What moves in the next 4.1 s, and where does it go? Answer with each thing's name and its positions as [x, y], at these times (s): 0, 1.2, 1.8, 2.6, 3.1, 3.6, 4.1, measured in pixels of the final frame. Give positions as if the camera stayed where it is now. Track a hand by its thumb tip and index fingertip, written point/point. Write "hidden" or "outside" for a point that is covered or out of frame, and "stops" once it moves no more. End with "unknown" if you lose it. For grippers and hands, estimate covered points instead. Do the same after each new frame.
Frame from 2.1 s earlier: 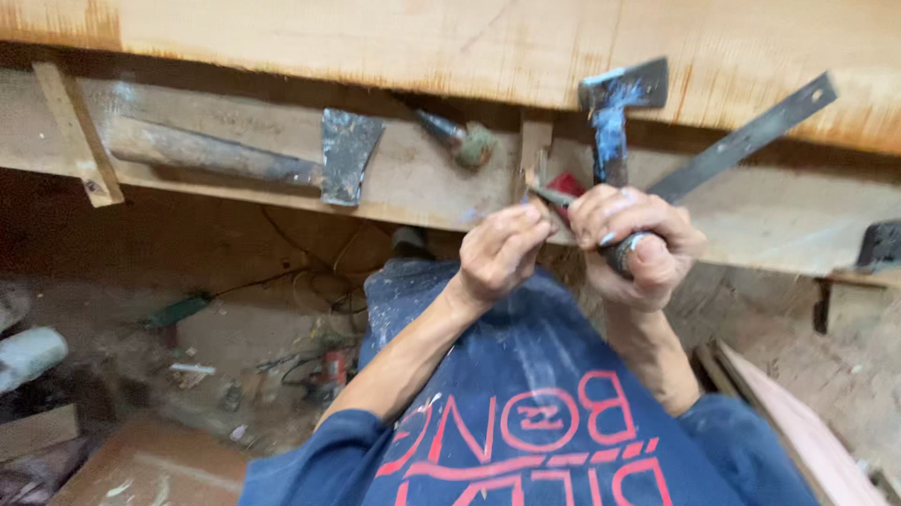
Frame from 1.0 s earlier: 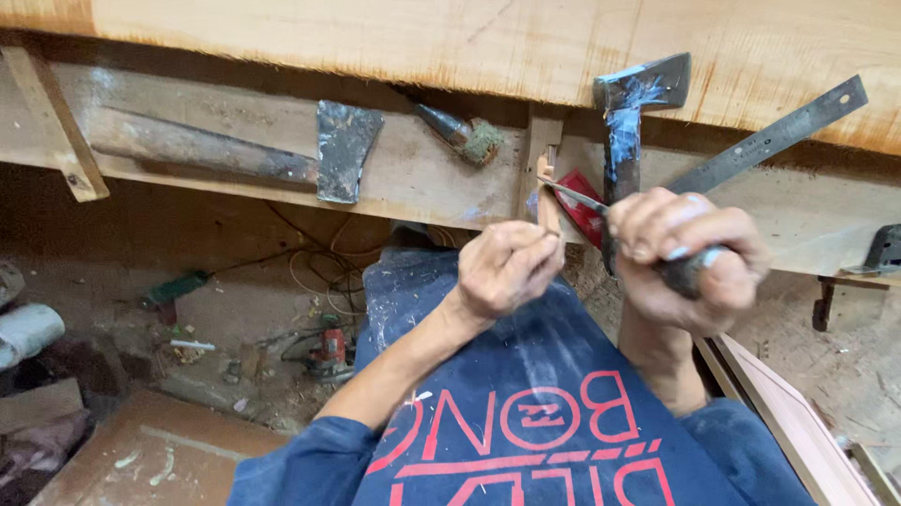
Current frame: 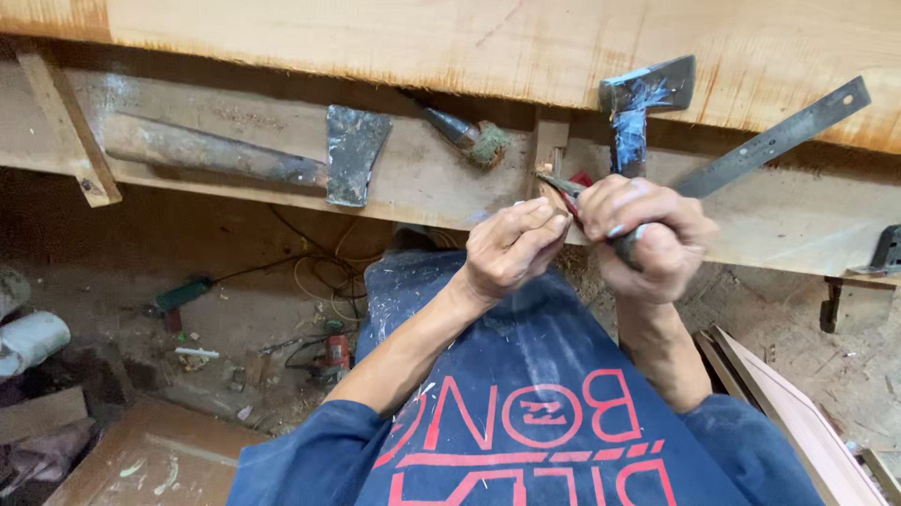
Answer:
wide-bladed chisel with dark handle: [591, 211] [608, 202] [645, 242] [573, 217] [591, 205] [590, 149] [507, 65]
small wooden wedge: [552, 201] [548, 218] [549, 212] [550, 211] [486, 196] [437, 196] [436, 239]
left hand: [560, 224]/[554, 224] [560, 246]/[554, 246] [558, 241]/[550, 242] [558, 245]/[551, 244] [445, 206]/[438, 194] [389, 214]/[376, 198] [397, 263]/[381, 251]
right hand: [644, 229]/[635, 223] [681, 215]/[646, 212] [728, 286]/[686, 273] [616, 256]/[599, 251] [648, 206]/[620, 203] [713, 124]/[681, 126] outside

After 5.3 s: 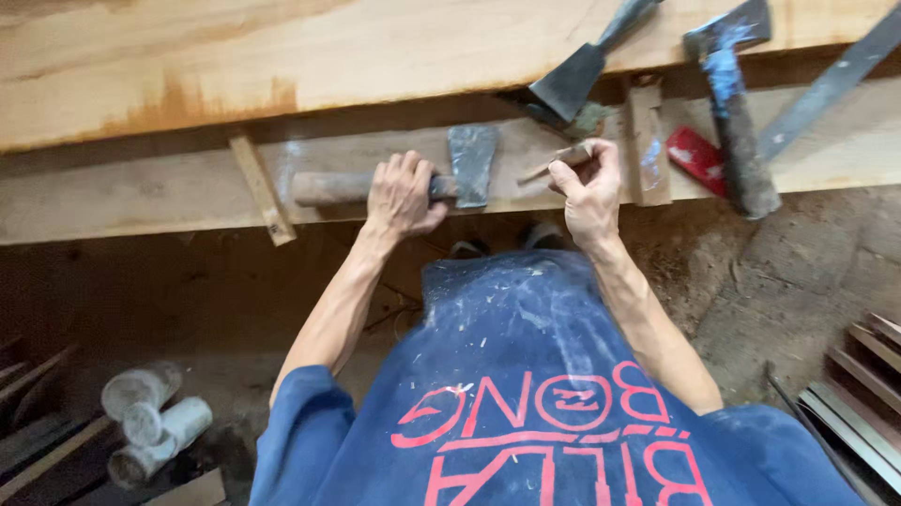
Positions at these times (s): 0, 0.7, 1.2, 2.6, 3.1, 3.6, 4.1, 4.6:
small wooden wedge: [555, 164] [711, 170] [746, 91] [703, 101] [710, 99] [798, 101] [825, 97] [766, 95]
hatchet with dark speckled head and plain wooden handle: [401, 187] [517, 172] [591, 169] [502, 195] stops
left hand: [436, 195]/[425, 169] [524, 188]/[518, 176] [595, 189]/[585, 179] [561, 195]/[532, 166] [614, 191]/[581, 165] [733, 171]/[686, 157] [762, 135]/[727, 136] [704, 154]/[696, 162]
right hand: [554, 160]/[576, 144] [717, 181]/[739, 175] [735, 104]/[753, 109] [692, 127]/[711, 111] [707, 124]/[726, 107] [790, 131]/[802, 110] [825, 132]/[842, 99] [757, 124]/[792, 98]

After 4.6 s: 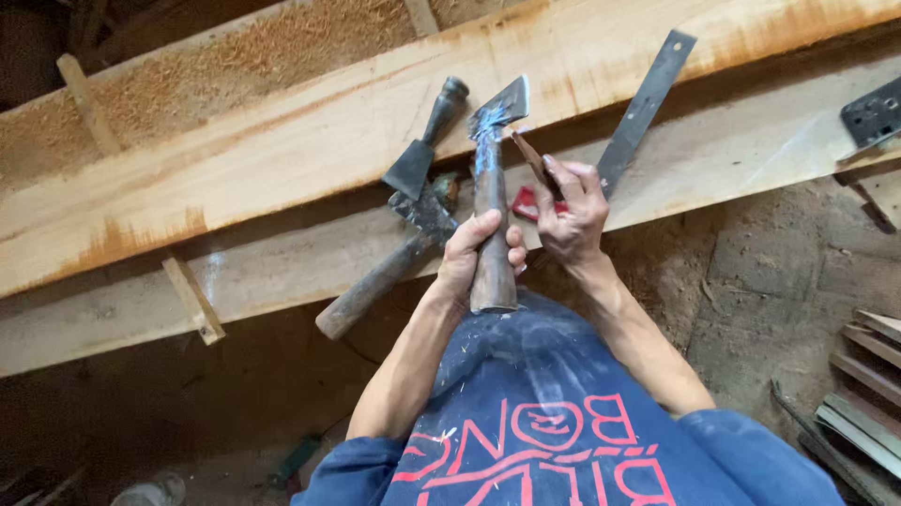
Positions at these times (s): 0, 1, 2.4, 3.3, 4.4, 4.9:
small wooden wedge: [535, 162] [500, 172] [536, 183] [513, 171] [517, 181] [510, 189]
hatchet smeared with blue paste: [491, 190] [456, 203] [472, 202] [460, 201] [453, 208] [453, 206]
left hand: [493, 218]/[502, 222] [477, 248]/[465, 217] [457, 242]/[439, 210] [435, 226]/[434, 211] [426, 219]/[426, 207] [425, 222]/[424, 210]
right hand: [541, 184]/[551, 161] [511, 188]/[510, 163] [540, 205]/[548, 180] [525, 191]/[523, 168] [541, 188]/[522, 168] [521, 205]/[519, 188]

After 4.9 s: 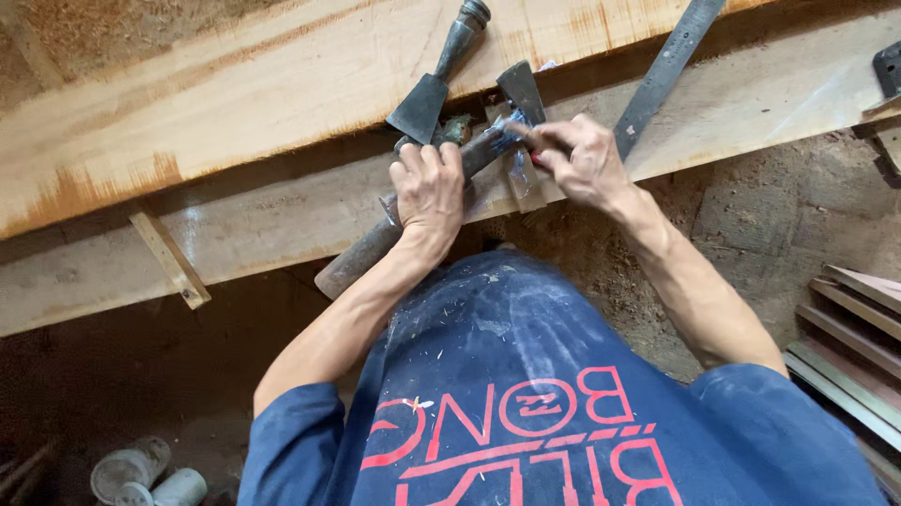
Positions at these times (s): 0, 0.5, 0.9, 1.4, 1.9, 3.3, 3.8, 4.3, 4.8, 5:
small wooden wedge: [532, 136] [557, 131] [560, 116] [554, 130] [534, 151] [530, 149] [498, 146] [492, 162] [541, 75] [532, 91]
hatchet smeared with blue paste: [473, 155] [490, 139] [497, 136] [495, 142] [491, 142] [484, 149] [468, 129] [465, 136] [439, 134] [436, 143]
left hand: [439, 174]/[438, 160] [468, 192]/[448, 154] [476, 191]/[456, 153] [478, 190]/[457, 154] [482, 192]/[456, 155] [480, 221]/[509, 175] [489, 193]/[487, 158] [480, 176]/[458, 142] [420, 177]/[416, 137] [425, 185]/[413, 147]
right hand: [545, 155]/[541, 136] [560, 149]/[564, 127] [571, 137]/[576, 113] [564, 150]/[546, 125] [561, 170]/[549, 148] [539, 163]/[536, 137] [502, 163]/[497, 156] [502, 190]/[500, 164] [547, 93]/[558, 65] [533, 107]/[543, 81]

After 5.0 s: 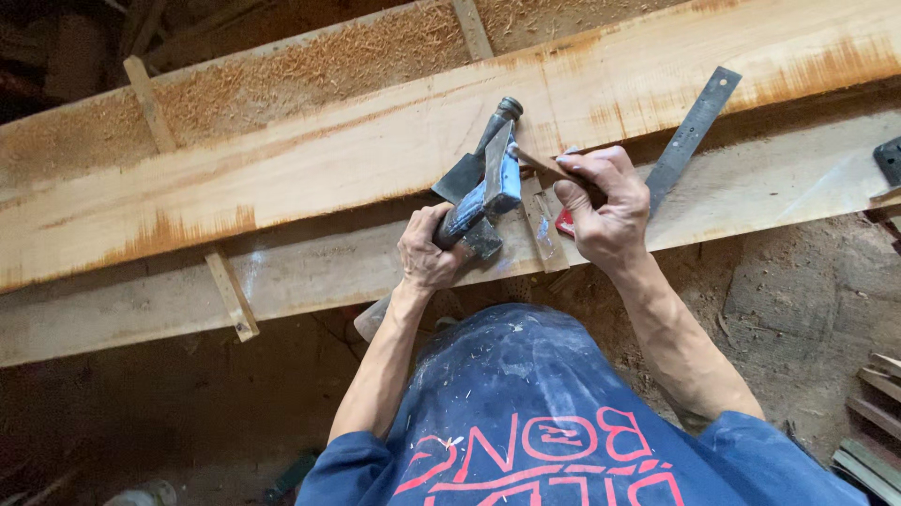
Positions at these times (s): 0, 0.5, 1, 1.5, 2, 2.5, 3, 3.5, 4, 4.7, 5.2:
small wooden wedge: [553, 169] [557, 208] [564, 216] [557, 167] [555, 174] [535, 204] [566, 201] [610, 214] [601, 216] [453, 263] [380, 258]
hatchet with dark speckled head and plain wooden handle: [425, 278] [425, 278] [425, 278] [425, 278] [425, 278] [425, 278] [425, 278] [425, 278] [431, 270] [358, 272] [319, 274]
hatchet smeared with blue paste: [472, 207] [471, 219] [475, 216] [466, 200] [456, 198] [460, 199] [487, 180] [566, 158] [558, 161] stops
left hand: [459, 241]/[452, 209] [449, 241]/[450, 219] [445, 238]/[447, 212] [444, 227]/[446, 199] [436, 225]/[435, 203] [444, 232]/[440, 207] [474, 229]/[468, 200] [578, 195]/[542, 170] [480, 260]/[449, 231] [397, 258]/[378, 253] [359, 253]/[346, 248]
right hand: [554, 181]/[562, 161] [561, 219]/[559, 200] [577, 234]/[573, 219] [570, 182]/[574, 161] [571, 189]/[566, 177] [555, 209]/[546, 196] [592, 216]/[584, 203] [633, 227]/[625, 217] [623, 228]/[614, 219] [470, 276]/[466, 251] [401, 265]/[395, 248]

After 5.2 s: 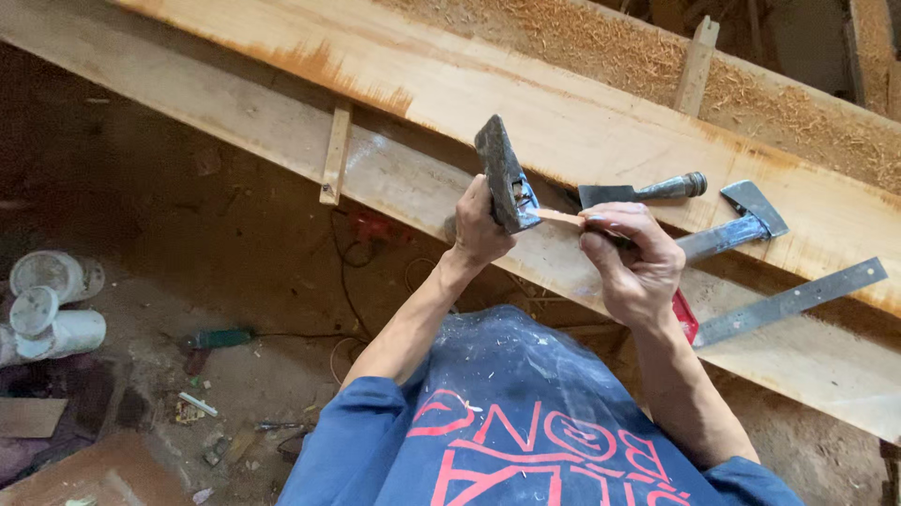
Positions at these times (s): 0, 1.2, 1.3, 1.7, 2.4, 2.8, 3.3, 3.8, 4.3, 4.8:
small wooden wedge: [570, 218] [617, 231] [615, 236] [591, 210] [451, 166] [447, 148] [443, 127] [443, 115] [439, 109] [430, 114]
hatchet with dark speckled head and plain wooden handle: [494, 194] [517, 209] [517, 214] [517, 209] [450, 183] [437, 195] [455, 199] [447, 189] [428, 185] [413, 196]
hatchet smeared with blue paste: [715, 239] [715, 239] [715, 239] [715, 239] [715, 239] [715, 239] [715, 239] [703, 234] [699, 187] [580, 126]
left hand: [512, 198]/[510, 187] [556, 205]/[533, 196] [558, 205]/[533, 200] [544, 199]/[528, 191] [493, 197]/[442, 151] [456, 183]/[454, 146] [447, 163]/[451, 148] [443, 152]/[455, 135] [434, 145]/[453, 126] [424, 150]/[446, 133]
right hand: [584, 236]/[594, 219] [623, 246]/[633, 236] [621, 248]/[629, 236] [605, 209]/[597, 208] [455, 163]/[468, 155] [444, 174]/[455, 153] [621, 135]/[647, 124] [694, 220]/[697, 237] [722, 214]/[672, 177] [591, 101]/outside

